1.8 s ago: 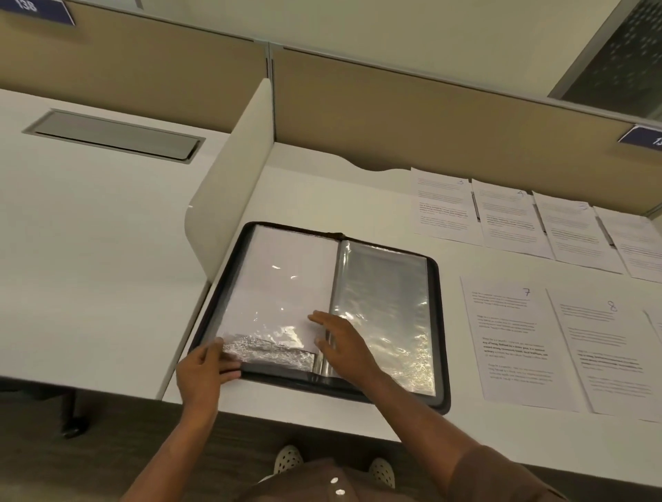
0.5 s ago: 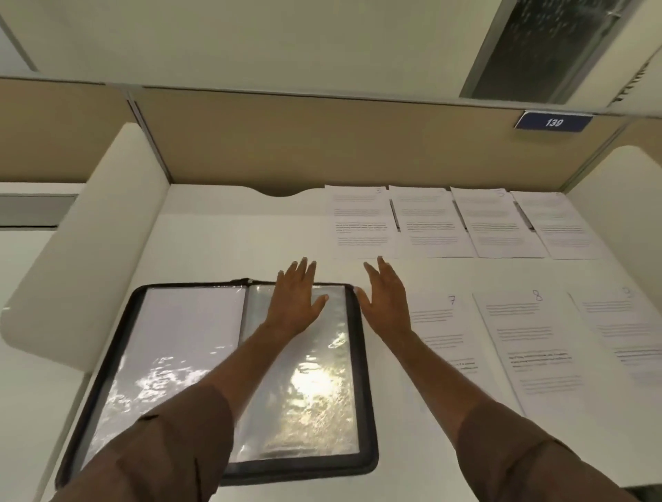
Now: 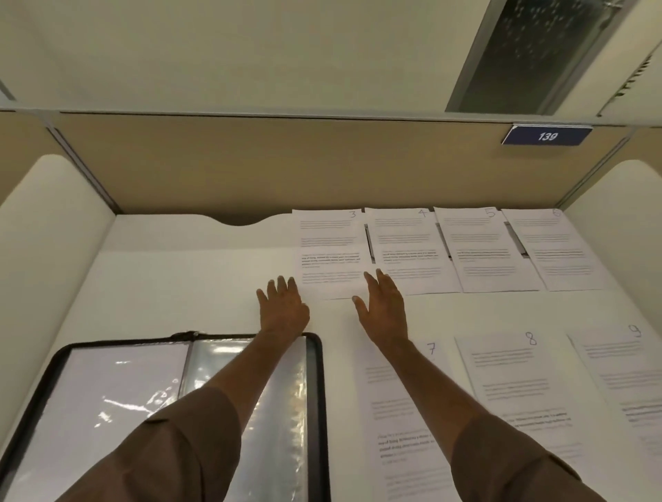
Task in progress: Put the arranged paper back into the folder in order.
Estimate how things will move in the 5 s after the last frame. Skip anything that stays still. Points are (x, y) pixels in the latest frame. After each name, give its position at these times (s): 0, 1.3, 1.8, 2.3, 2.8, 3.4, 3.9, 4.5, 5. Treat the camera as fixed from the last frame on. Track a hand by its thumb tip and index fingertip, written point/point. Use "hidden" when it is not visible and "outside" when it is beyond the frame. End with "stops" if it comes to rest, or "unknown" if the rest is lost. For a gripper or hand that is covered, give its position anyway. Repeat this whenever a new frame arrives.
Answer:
printed sheet numbered 3: (333, 254) (329, 242) (324, 260) (294, 337) (255, 448) outside outside outside outside
left hand: (300, 302)/(289, 277) (304, 256)/(302, 257) (288, 277)/(287, 275) (243, 364)/(250, 365) (197, 482)/(202, 482) outside outside outside/(214, 490) outside/(221, 487)
right hand: (355, 295)/(370, 274) (356, 273)/(372, 256) (362, 275)/(363, 278) (342, 353)/(344, 357) (310, 477)/(311, 478) outside outside outside outside

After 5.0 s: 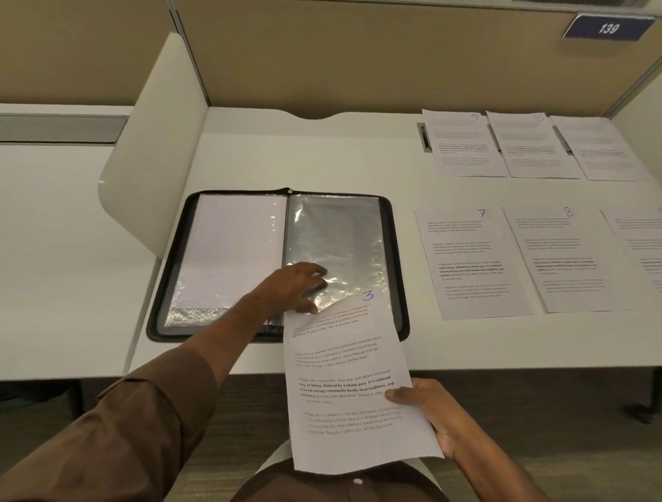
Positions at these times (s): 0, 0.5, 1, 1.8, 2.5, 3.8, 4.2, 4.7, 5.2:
printed sheet numbered 3: (352, 378) (345, 395) (315, 403) (331, 409) (340, 404) (354, 381) stops
left hand: (317, 309)/(326, 280) (315, 295)/(321, 280) (313, 290)/(316, 291) (311, 290)/(315, 290) (311, 290)/(315, 287) (320, 306)/(318, 303) (317, 310)/(316, 304) (295, 314)/(288, 312) (299, 313)/(291, 319)
right hand: (383, 401)/(379, 390) (386, 421)/(376, 409) (361, 426)/(354, 417) (377, 419)/(370, 409) (382, 402)/(374, 399) (375, 361)/(374, 364) (385, 362)/(380, 364) (382, 366)/(374, 364) (378, 361)/(374, 362)

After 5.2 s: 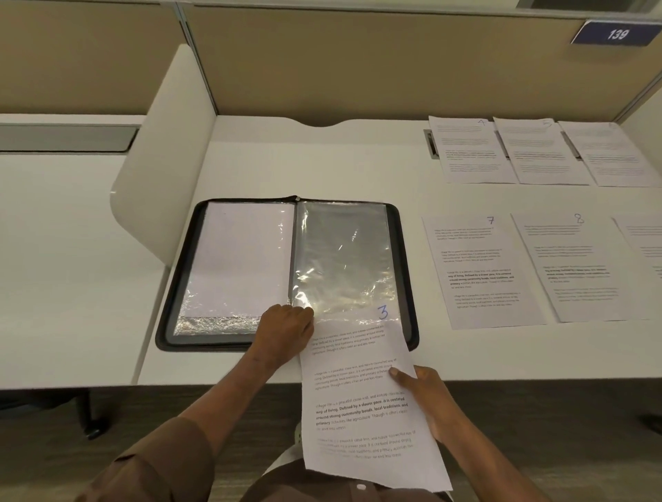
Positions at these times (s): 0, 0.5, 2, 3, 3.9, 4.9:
printed sheet numbered 3: (364, 393) (352, 382) (350, 352) (346, 325) (344, 302) (342, 300)
left hand: (307, 322)/(299, 329) (340, 362)/(344, 326) (364, 323)/(348, 288) (362, 303)/(355, 274) (356, 331)/(351, 294) (283, 272)/(278, 250)
right hand: (388, 372)/(383, 373) (381, 362)/(378, 366) (381, 287)/(385, 298) (389, 282)/(383, 289) (378, 306)/(370, 298) (326, 320)/(334, 287)

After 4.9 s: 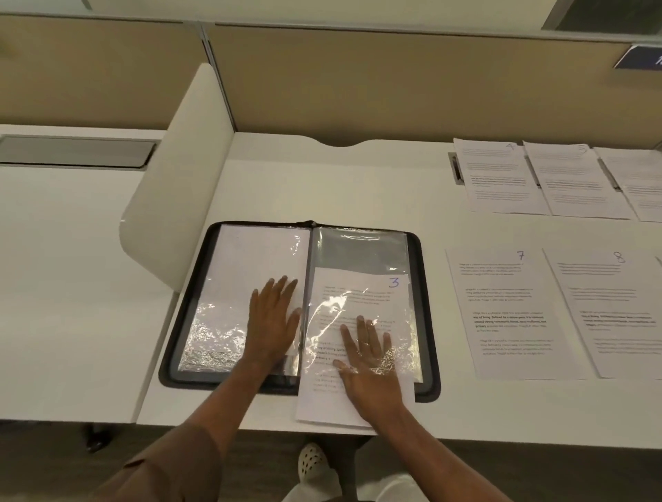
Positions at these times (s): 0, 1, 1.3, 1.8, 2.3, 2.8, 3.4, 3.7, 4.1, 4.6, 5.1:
printed sheet numbered 3: (358, 343) (354, 290) (355, 290) (355, 291) (358, 294) (358, 294) (356, 295) (339, 297) (285, 280) (243, 284) (243, 284)
clear plastic folder sleeve: (361, 300) (361, 300) (361, 300) (361, 300) (361, 300) (360, 299) (358, 299) (342, 299) (287, 286) (252, 297) (236, 291)
left hand: (295, 307)/(291, 282) (298, 313)/(291, 286) (298, 314)/(291, 286) (299, 313)/(291, 286) (303, 309)/(295, 288) (396, 329)/(385, 322) (368, 341)/(368, 337) (327, 296)/(326, 287) (234, 305)/(237, 305) (186, 349)/(179, 339) (277, 305)/(262, 276)
right hand: (339, 362)/(349, 326) (334, 328)/(340, 302) (337, 326)/(343, 305) (345, 358)/(353, 337) (367, 359)/(376, 331) (404, 356)/(388, 356) (420, 319)/(412, 319) (362, 295)/(353, 286) (280, 324)/(280, 297) (266, 355)/(269, 317) (296, 311)/(304, 277)

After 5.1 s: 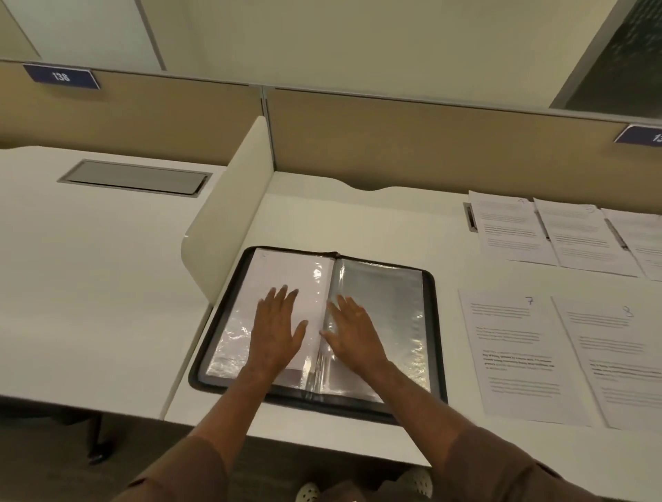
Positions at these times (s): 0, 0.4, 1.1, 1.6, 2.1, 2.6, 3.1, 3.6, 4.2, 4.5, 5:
printed sheet numbered 4: (511, 228) (511, 228) (511, 228) (511, 226) (509, 227) (516, 228) (469, 276) (417, 306) (370, 337) (372, 343) (381, 387)
left hand: (304, 321)/(293, 294) (392, 280)/(370, 252) (489, 255)/(472, 234) (487, 213)/(468, 212) (490, 222)/(476, 215) (489, 232)/(484, 234) (438, 275)/(437, 272) (381, 305)/(380, 303) (332, 337)/(334, 335) (331, 344)/(332, 346) (337, 367)/(342, 373)
right hand: (320, 328)/(329, 299) (406, 283)/(415, 265) (532, 259)/(545, 251) (527, 240)/(549, 231) (530, 239)/(535, 235) (546, 243)/(545, 236) (506, 293)/(504, 293) (464, 321)/(466, 336) (394, 389)/(398, 380) (410, 391)/(414, 390) (404, 412)/(405, 404)

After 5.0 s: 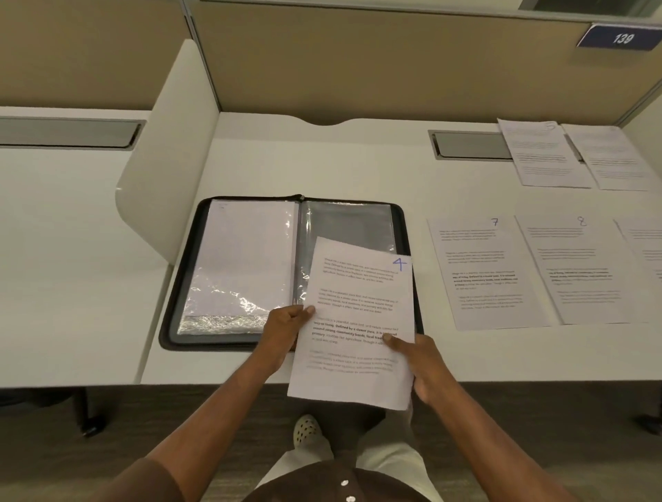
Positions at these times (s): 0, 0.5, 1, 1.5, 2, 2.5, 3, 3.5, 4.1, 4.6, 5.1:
printed sheet numbered 4: (357, 321) (398, 382) (375, 421) (367, 411) (378, 388) (381, 388) (374, 389) (370, 384) (362, 376) (359, 369) (357, 338)
clear plastic folder sleeve: (348, 233) (348, 263) (351, 266) (351, 266) (351, 266) (351, 265) (351, 263) stops
left hand: (312, 308)/(318, 313) (326, 321)/(326, 309) (325, 313)/(323, 314) (321, 315)/(319, 313) (322, 313)/(321, 311) (318, 328)/(316, 311) (308, 324)/(312, 305) (302, 329)/(304, 302) (312, 308)/(305, 296) (300, 312)/(302, 283) (329, 317)/(332, 289)
right hand: (381, 339)/(382, 332) (429, 398)/(414, 384) (409, 412)/(393, 402) (400, 407)/(391, 400) (405, 398)/(398, 389) (409, 398)/(405, 387) (402, 397)/(395, 388) (397, 397)/(391, 390) (389, 389)/(387, 380) (385, 379)/(382, 375) (380, 350)/(383, 347)

